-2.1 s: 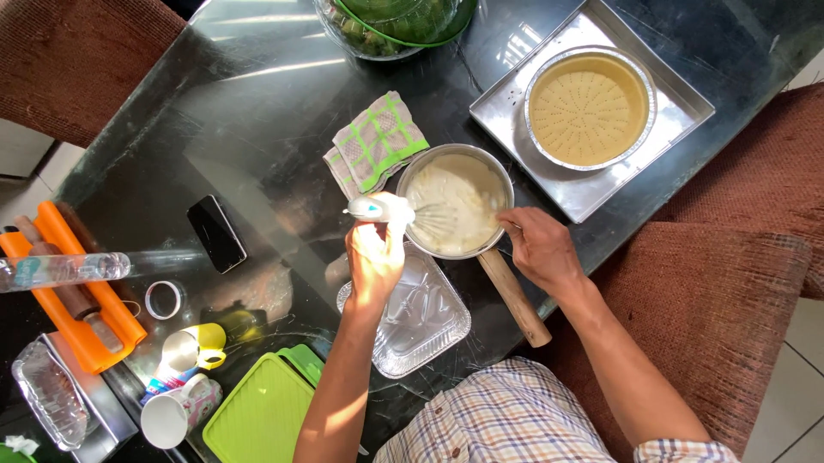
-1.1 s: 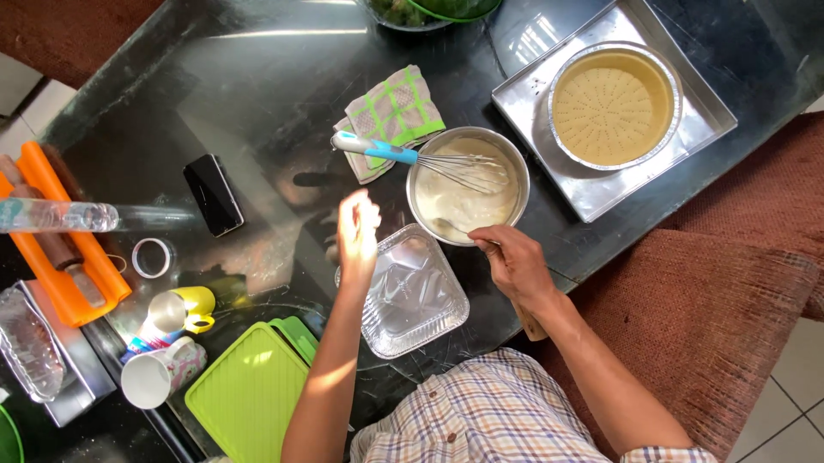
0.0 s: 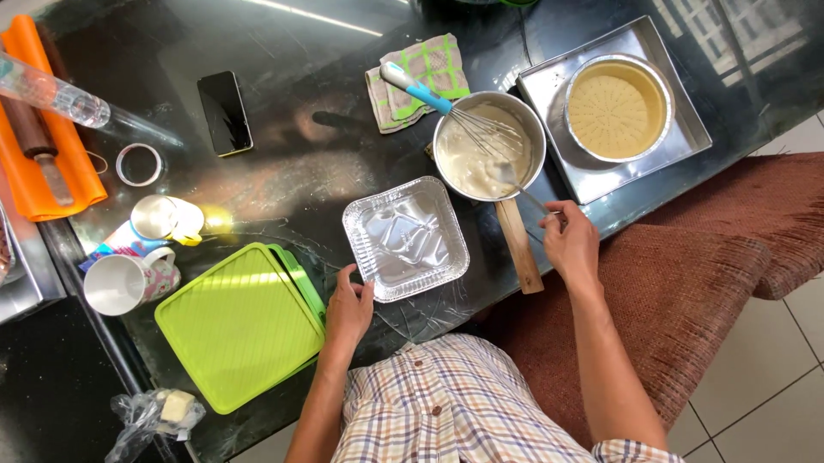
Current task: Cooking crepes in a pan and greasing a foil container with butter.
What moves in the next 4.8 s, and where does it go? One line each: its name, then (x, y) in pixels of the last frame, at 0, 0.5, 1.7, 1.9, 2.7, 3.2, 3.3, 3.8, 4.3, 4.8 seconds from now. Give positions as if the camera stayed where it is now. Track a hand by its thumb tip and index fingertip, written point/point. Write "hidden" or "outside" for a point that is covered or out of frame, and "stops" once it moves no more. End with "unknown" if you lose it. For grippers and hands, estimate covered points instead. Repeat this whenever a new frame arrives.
metal spoon: (533, 201) (535, 187) (405, 251) (422, 221) (397, 231) (394, 229) (398, 239) (402, 223) (389, 238) (411, 239)
square foil container: (406, 239) (405, 232) (406, 233) (405, 233) (407, 230) (405, 227) (405, 227) (405, 222) (406, 223) (413, 237)
left hand: (371, 285)/(352, 268) (363, 274)/(358, 269) (356, 272)/(350, 267) (355, 272)/(349, 267) (356, 271)/(349, 266) (377, 284)/(362, 269) (365, 267)/(344, 254) (356, 258)/(330, 232) (356, 262)/(342, 244) (364, 266)/(345, 253)
right hand: (551, 215)/(549, 208) (544, 205)/(540, 208) (433, 248)/(409, 238) (447, 245)/(426, 234) (419, 239)/(397, 238) (420, 232)/(399, 225) (423, 240)/(400, 233) (424, 235)/(407, 222) (416, 238)/(395, 234) (432, 234)/(415, 227)

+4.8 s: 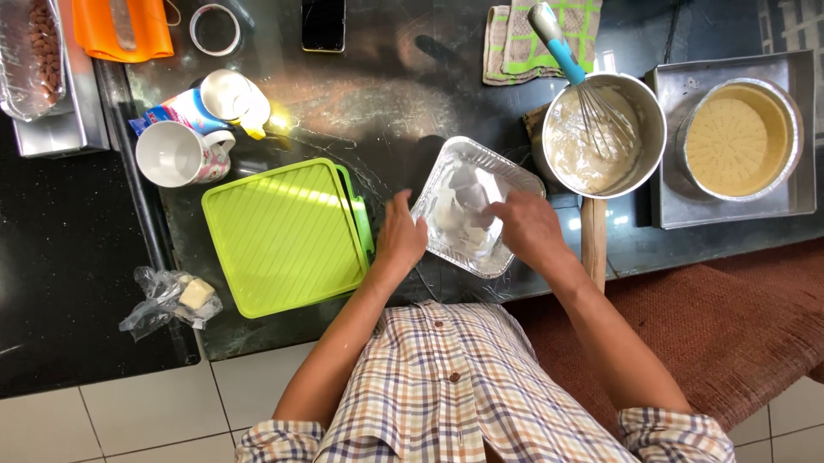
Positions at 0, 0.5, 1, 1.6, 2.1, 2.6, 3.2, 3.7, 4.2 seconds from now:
metal spoon: (487, 210) (478, 182) (481, 185) (508, 190) (466, 206) (508, 193) (499, 189) (494, 212) (486, 199)
left hand: (422, 220)/(407, 200) (421, 235)/(412, 218) (412, 205)/(395, 171) (417, 205)/(400, 170) (415, 210)/(410, 189) (413, 219)/(404, 206) (410, 211)/(406, 197) (423, 220)/(408, 204) (426, 231)/(412, 201)
right hand: (511, 211)/(494, 199) (503, 210)/(485, 197) (501, 212)/(492, 199) (514, 203)/(514, 196) (490, 212)/(478, 204) (520, 215)/(515, 206) (505, 213)/(499, 203) (505, 226)/(501, 220) (493, 226)/(485, 213)

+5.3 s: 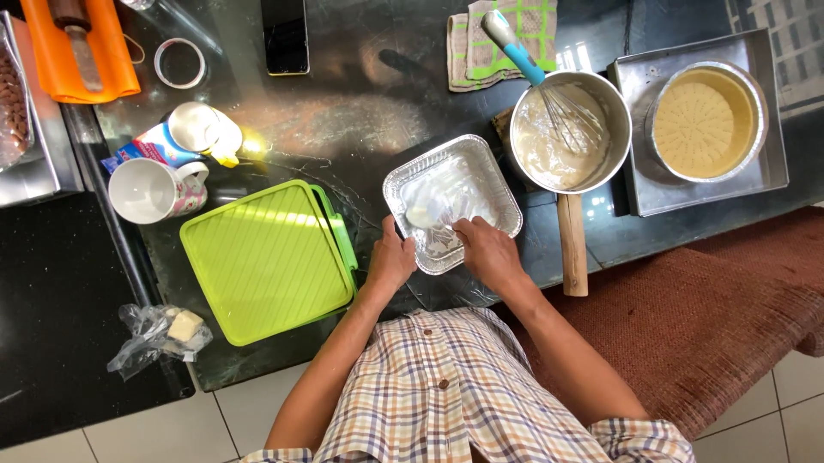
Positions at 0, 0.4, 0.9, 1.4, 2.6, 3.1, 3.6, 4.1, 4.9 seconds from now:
metal spoon: (449, 224) (465, 213) (440, 214) (434, 208) (447, 188) (456, 213) (447, 211) (465, 199) (475, 189)
right hand: (478, 231)/(468, 219) (478, 227)/(473, 219) (463, 226)/(452, 215) (454, 221)/(446, 213) (465, 214)/(459, 202) (473, 220)/(465, 209) (456, 207)/(454, 206) (474, 209)/(469, 207) (489, 193)/(489, 193)

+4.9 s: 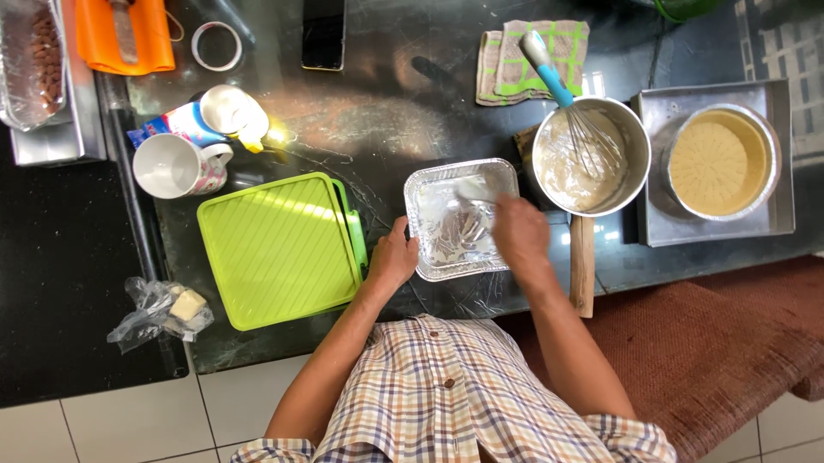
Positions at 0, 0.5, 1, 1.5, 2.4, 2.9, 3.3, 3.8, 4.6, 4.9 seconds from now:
metal spoon: (489, 203) (487, 203) (454, 207) (459, 211) (458, 213) (484, 206) (483, 203) (469, 221) (476, 228) (475, 200)
left hand: (417, 240)/(410, 220) (418, 238)/(411, 218) (417, 238)/(408, 216) (416, 238)/(410, 218) (417, 238)/(411, 219) (420, 236)/(411, 218) (420, 235)/(413, 218) (420, 234)/(413, 218) (413, 223)/(404, 203) (410, 241)/(404, 218)
right hand: (503, 208)/(502, 208) (499, 214)/(496, 208) (469, 215)/(465, 211) (472, 212)/(468, 214) (476, 214)/(464, 210) (494, 223)/(487, 214) (494, 222)/(488, 214) (486, 237)/(473, 221) (499, 242)/(474, 232) (491, 218)/(481, 203)

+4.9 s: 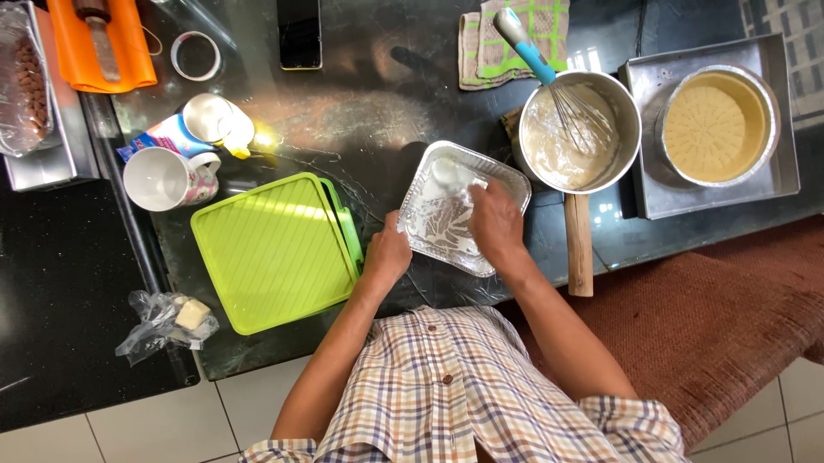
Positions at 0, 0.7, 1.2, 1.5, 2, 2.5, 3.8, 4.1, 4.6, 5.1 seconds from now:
metal spoon: (466, 188) (459, 205) (446, 208) (454, 206) (483, 229) (461, 230) (485, 208) (470, 189) (472, 232) (480, 195)
left hand: (405, 234)/(398, 212) (418, 237)/(388, 207) (406, 224)/(385, 190) (415, 249)/(407, 219) (404, 228)/(403, 208) stops
right hand: (483, 204)/(472, 190) (472, 215)/(467, 208) (462, 217)/(452, 207) (473, 214)/(462, 206) (508, 230)/(487, 224) (479, 222)/(467, 217) (494, 223)/(482, 214) (479, 205)/(473, 196) (483, 238)/(475, 234) (488, 224)/(479, 197)

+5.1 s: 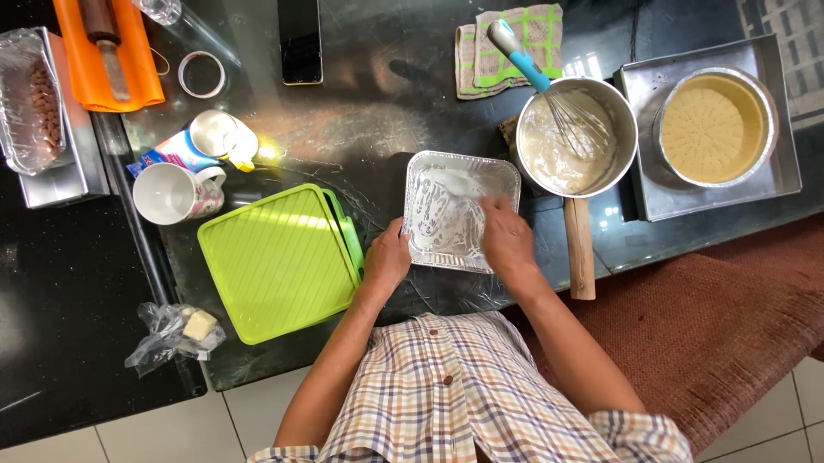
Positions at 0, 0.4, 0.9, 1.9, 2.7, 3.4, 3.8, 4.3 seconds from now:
metal spoon: (479, 198) (470, 236) (489, 214) (482, 206) (470, 207) (471, 238) (469, 243) (484, 238)
right hand: (488, 227)/(478, 200) (487, 261)/(473, 237) (491, 247)/(480, 223) (496, 233)/(483, 213) (480, 226)/(469, 214) (469, 257)/(474, 236) (474, 263)/(470, 246) (497, 249)/(490, 238)

